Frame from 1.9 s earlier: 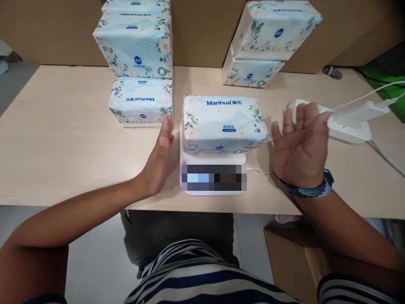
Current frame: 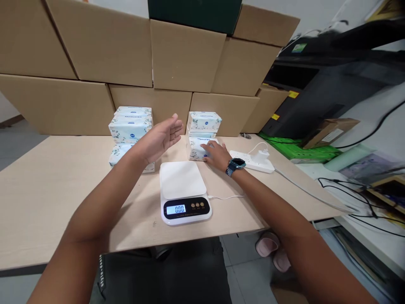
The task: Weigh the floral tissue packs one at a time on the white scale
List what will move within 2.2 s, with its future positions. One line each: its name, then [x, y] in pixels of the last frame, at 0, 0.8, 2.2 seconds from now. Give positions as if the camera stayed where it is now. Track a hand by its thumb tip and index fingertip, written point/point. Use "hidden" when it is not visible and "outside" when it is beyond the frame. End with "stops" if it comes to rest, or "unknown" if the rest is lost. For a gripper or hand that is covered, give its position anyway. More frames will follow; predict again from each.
floral tissue pack: [123, 156] [123, 156] [134, 160]
left hand: [180, 110]/[188, 121] [159, 97]/[173, 103] [139, 159]/[142, 154]
right hand: [205, 156]/[200, 146] [205, 152]/[202, 143] [189, 175]/[192, 164]

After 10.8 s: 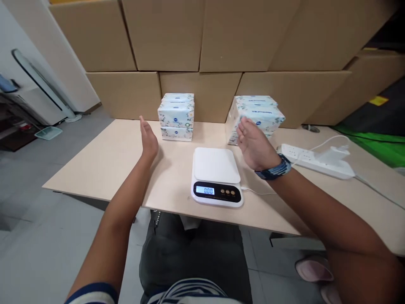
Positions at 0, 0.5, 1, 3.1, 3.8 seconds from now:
floral tissue pack: [176, 115] [176, 115] [221, 153] [293, 128] [258, 143]
left hand: [145, 120]/[142, 117] [146, 86]/[169, 90] [194, 156]/[198, 143] [252, 120]/[255, 125] [209, 98]/[218, 110]
right hand: [241, 117]/[241, 110] [196, 88]/[185, 91] [261, 144]/[253, 139] [361, 129]/[325, 112] [244, 152]/[241, 142]

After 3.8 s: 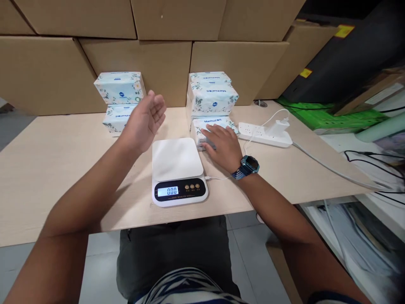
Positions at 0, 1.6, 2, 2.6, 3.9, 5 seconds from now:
floral tissue pack: [214, 132] [203, 138] stops
floral tissue pack: [119, 119] [124, 110] [170, 137] [181, 147] [186, 148] [186, 147]
right hand: [203, 142]/[199, 131] [127, 84]/[128, 98] [197, 127]/[187, 132] [202, 155]/[192, 147] [209, 160]/[204, 131] [216, 153]/[206, 135]

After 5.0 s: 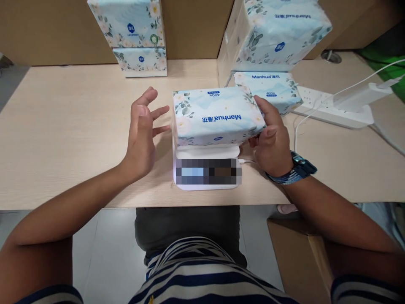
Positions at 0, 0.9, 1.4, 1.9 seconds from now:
left hand: [135, 108]/[156, 89] [131, 111]/[158, 81] [121, 119]/[143, 74] [134, 118]/[151, 79]
right hand: [270, 127]/[250, 98] [288, 126]/[256, 97] [309, 122]/[285, 88] [318, 116]/[279, 90]

